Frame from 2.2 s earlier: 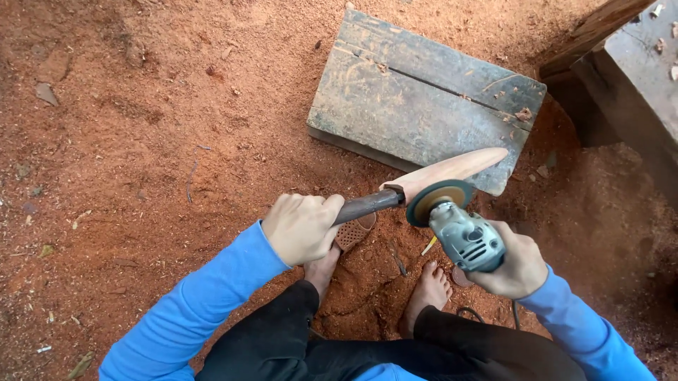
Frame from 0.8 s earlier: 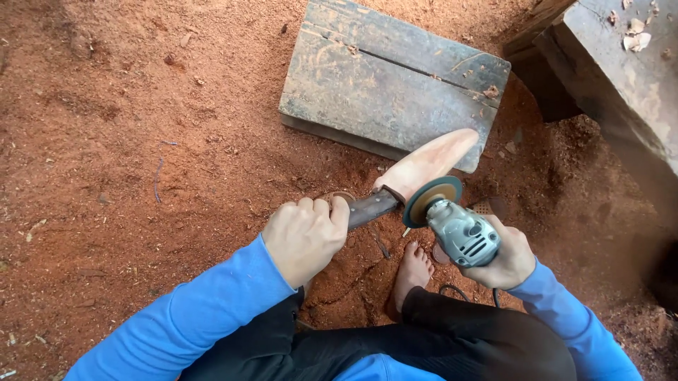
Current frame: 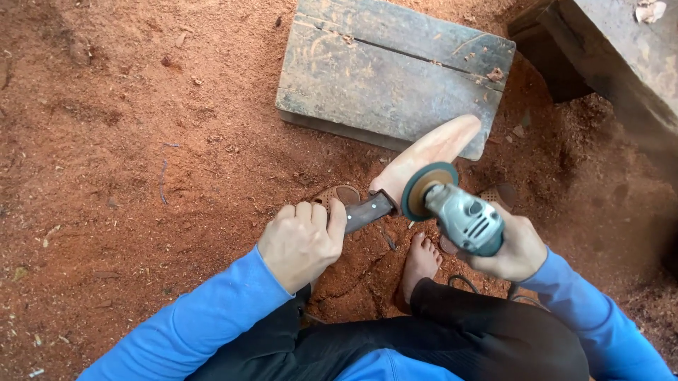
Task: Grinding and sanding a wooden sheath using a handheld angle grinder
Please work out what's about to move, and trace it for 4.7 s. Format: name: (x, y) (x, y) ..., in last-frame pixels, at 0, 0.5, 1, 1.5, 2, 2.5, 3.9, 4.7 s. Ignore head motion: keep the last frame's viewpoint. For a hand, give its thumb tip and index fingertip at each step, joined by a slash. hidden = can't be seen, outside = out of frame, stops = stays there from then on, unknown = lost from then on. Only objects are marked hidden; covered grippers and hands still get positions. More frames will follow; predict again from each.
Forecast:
dark-handled knife in wooden sheath: (404, 171) (408, 172) (402, 171) (402, 170) (413, 171) (405, 166) (392, 140) (433, 118)
teal and silver angle grinder: (464, 218) (459, 228) (452, 224) (448, 222) (433, 227) (512, 179) (422, 192) (524, 186)
left hand: (327, 218)/(332, 196) (327, 216)/(334, 193) (325, 215)/(337, 193) (326, 216)/(336, 195) (322, 222)/(335, 201) (322, 214)/(318, 202) (330, 215)/(325, 217) (356, 169)/(355, 161)
right hand: (461, 261)/(466, 217) (465, 268)/(464, 226) (459, 266)/(461, 228) (457, 262)/(456, 227) (439, 268)/(448, 232) (491, 228)/(496, 191) (421, 225)/(435, 190) (530, 208)/(508, 165)

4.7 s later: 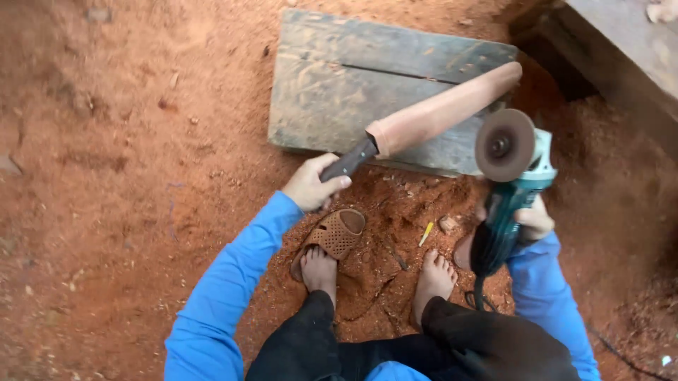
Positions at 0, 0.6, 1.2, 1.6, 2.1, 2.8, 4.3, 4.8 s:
dark-handled knife in wooden sheath: (417, 123) (430, 111) (434, 114) (433, 115) (432, 117) (434, 118) (443, 129) (443, 129)
teal and silver angle grinder: (514, 188) (473, 196) (464, 196) (461, 195) (459, 195) (465, 195) (492, 203) (492, 205)
left hand: (344, 183)/(344, 174) (348, 168)/(351, 165) (354, 173)/(356, 171) (355, 174)/(357, 169) (354, 176)/(354, 171) (357, 181)/(355, 166) (356, 182)/(356, 158) (357, 182)/(361, 157)
right hand: (519, 213)/(498, 166) (471, 206)/(456, 165) (463, 202)/(446, 165) (460, 203)/(443, 159) (457, 203)/(440, 155) (463, 204)/(446, 154) (490, 210)/(469, 167) (491, 215)/(471, 174)

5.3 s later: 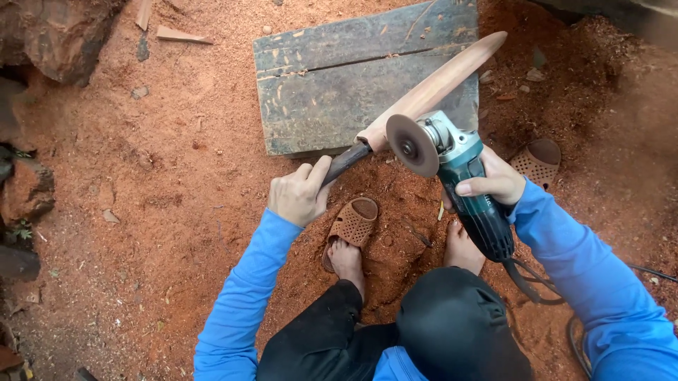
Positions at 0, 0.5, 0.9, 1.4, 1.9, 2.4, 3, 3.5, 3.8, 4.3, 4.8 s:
dark-handled knife in wooden sheath: (405, 110) (404, 111) (403, 113) (402, 117) (402, 117) (400, 119) (400, 121) (400, 124) (400, 124) (399, 125) (405, 124)
teal and silver angle grinder: (464, 179) (463, 181) (463, 184) (463, 187) (463, 190) (461, 191) (458, 192) (457, 193) (455, 192) (454, 191) (458, 185)
left hand: (332, 180)/(328, 157) (328, 179)/(330, 157) (327, 175)/(330, 155) (316, 174)/(331, 153) (312, 172)/(331, 152) (313, 173)/(332, 153) (316, 171)/(333, 154) (320, 171)/(333, 154) (321, 171)/(332, 155) (321, 173)/(334, 155) (339, 183)/(319, 158)
right hand: (461, 191)/(439, 154) (458, 192)/(439, 154) (459, 194)/(442, 158) (458, 197)/(442, 156) (456, 206)/(441, 164) (455, 203)/(441, 166) (452, 207)/(436, 172) (451, 204)/(434, 171) (450, 204)/(432, 168) (450, 202)/(431, 165) (450, 197)/(430, 158)

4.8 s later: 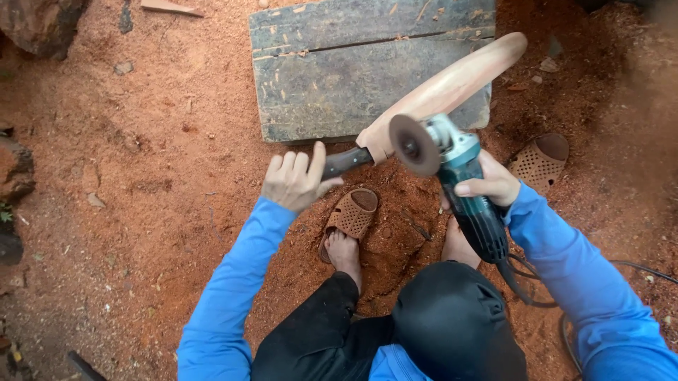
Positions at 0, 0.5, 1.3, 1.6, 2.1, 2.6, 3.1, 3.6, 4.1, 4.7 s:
dark-handled knife in wooden sheath: (409, 113) (405, 113) (407, 119) (405, 118) (408, 119) (409, 116) (390, 117) (388, 123) (382, 124) (387, 120)
teal and silver angle grinder: (463, 180) (453, 189) (448, 186) (448, 182) (449, 188) (461, 182) (454, 188) (442, 193) (444, 192) (448, 190)
left hand: (338, 173)/(318, 145) (332, 174)/(308, 159) (333, 177)/(310, 161) (331, 178)/(310, 163) (332, 178)/(311, 162) (326, 177)/(312, 167) (324, 203)/(317, 191) (322, 204)/(321, 197) (324, 195)/(319, 191) (337, 190)/(322, 181)
right hand: (454, 192)/(435, 150) (445, 206)/(432, 146) (440, 204)/(429, 143) (438, 204)/(429, 138) (440, 206)/(429, 142) (456, 199)/(438, 136) (450, 212)/(435, 141) (432, 217)/(422, 150) (434, 216)/(426, 149) (436, 213)/(431, 146)

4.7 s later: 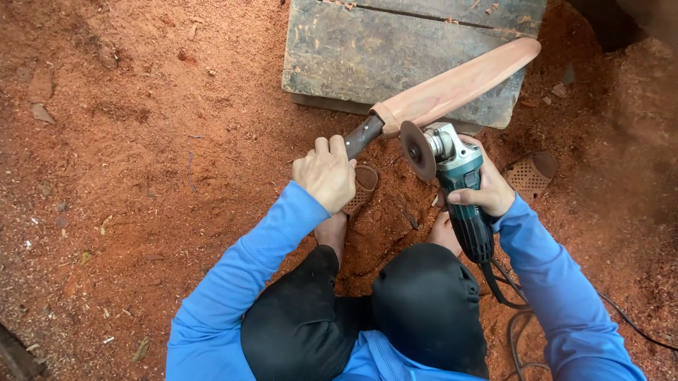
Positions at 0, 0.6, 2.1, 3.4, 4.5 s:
teal and silver angle grinder: (461, 185) (464, 182) (461, 183) (539, 141) (470, 179)
left hand: (350, 163)/(334, 150) (353, 162)/(334, 135) (349, 170)/(339, 146) (354, 171)/(359, 168) (353, 185)/(360, 177)
right hand: (446, 205)/(452, 140) (455, 199)/(452, 134) (454, 201)/(451, 139) (528, 177)/(512, 126) (454, 213)/(478, 181)

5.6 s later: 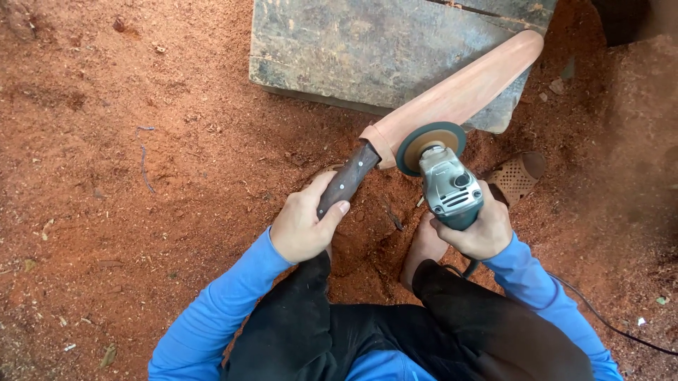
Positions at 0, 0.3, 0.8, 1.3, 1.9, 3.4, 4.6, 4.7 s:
dark-handled knife in wooden sheath: (415, 119) (417, 120) (420, 119) (423, 121) (410, 125) (411, 132) (420, 129) (420, 129)
teal and silver angle grinder: (449, 186) (447, 185) (448, 182) (452, 178) (463, 176) (478, 184) (455, 193) (461, 192)
left hand: (349, 205)/(343, 174) (349, 209)/(342, 174) (349, 212)/(342, 173) (349, 213)/(344, 175) (332, 205)/(329, 182) (326, 209)/(330, 182) (315, 192)/(341, 169) (315, 189)/(338, 168)
right hand: (431, 224)/(457, 189) (429, 226)/(455, 190) (429, 223)/(455, 187) (430, 220)/(455, 185) (437, 217)/(465, 187) (450, 226)/(472, 195) (440, 238)/(465, 200) (443, 237)/(468, 199)

